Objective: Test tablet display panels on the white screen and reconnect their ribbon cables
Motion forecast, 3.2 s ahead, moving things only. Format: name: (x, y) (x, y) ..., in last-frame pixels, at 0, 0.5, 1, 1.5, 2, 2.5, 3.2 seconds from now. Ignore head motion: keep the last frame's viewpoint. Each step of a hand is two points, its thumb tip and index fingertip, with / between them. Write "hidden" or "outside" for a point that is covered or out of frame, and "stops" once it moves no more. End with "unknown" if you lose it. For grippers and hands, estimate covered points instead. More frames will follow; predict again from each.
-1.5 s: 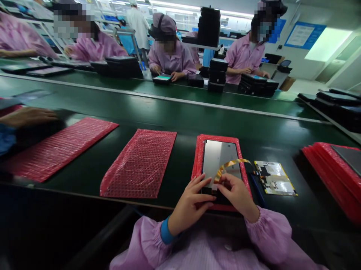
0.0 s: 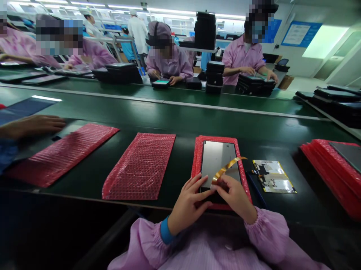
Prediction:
tablet display panel with silver back: (220, 170) (220, 173) (257, 166) (218, 171) (210, 169) (214, 170) (214, 172)
left hand: (209, 203)/(215, 190) (209, 201)/(203, 171) (213, 199)/(208, 171) (204, 186)/(202, 195) (201, 190)/(202, 200) (202, 193)/(200, 205) (202, 194)/(204, 200)
right hand: (215, 185)/(214, 186) (215, 203)/(219, 180) (260, 195)/(256, 183) (272, 168)/(267, 169) (268, 169)/(261, 162) (270, 171)/(262, 163) (244, 198)/(239, 184)

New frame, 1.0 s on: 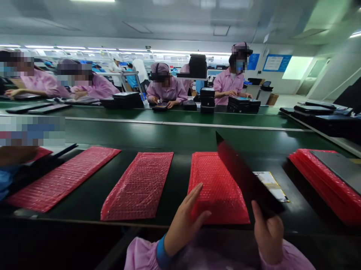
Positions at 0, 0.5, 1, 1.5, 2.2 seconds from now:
tablet display panel with silver back: (247, 176) (213, 183) (205, 181) (209, 182) (209, 185)
left hand: (209, 211)/(204, 184) (200, 199)/(199, 209) (198, 202)/(199, 214) (198, 205)/(198, 220) (198, 206)/(202, 214)
right hand: (252, 204)/(248, 193) (263, 177)/(260, 180) (264, 180)/(256, 174) (266, 183)/(257, 175) (238, 208)/(230, 193)

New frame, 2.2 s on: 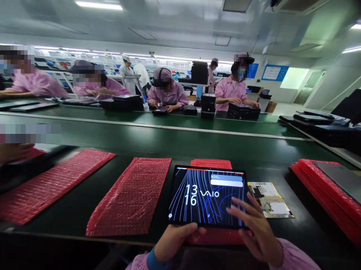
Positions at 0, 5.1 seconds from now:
tablet display panel with silver back: (209, 197) (231, 218)
left hand: (197, 222)/(200, 231) outside

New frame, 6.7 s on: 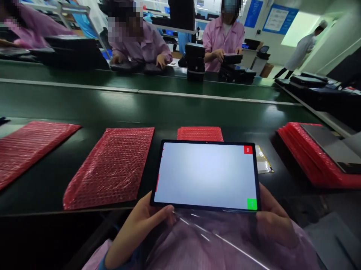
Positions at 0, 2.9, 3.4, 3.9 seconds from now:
tablet display panel with silver back: (206, 175) hidden (208, 181) (198, 179)
clear protective film: (214, 238) hidden (202, 196) hidden

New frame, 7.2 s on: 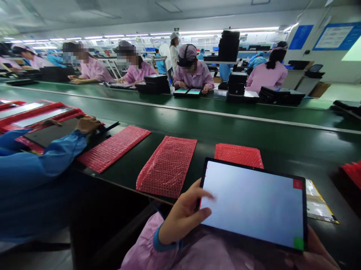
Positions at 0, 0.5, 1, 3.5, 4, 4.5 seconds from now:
tablet display panel with silver back: (253, 205) (242, 190) (243, 187) (274, 182) (248, 181) (247, 180)
orange ribbon cable: hidden (277, 183) (277, 183) (269, 168) (249, 171) (246, 170)
left hand: (213, 212)/(217, 203) (208, 175)/(211, 175) (214, 183)/(211, 174) unknown

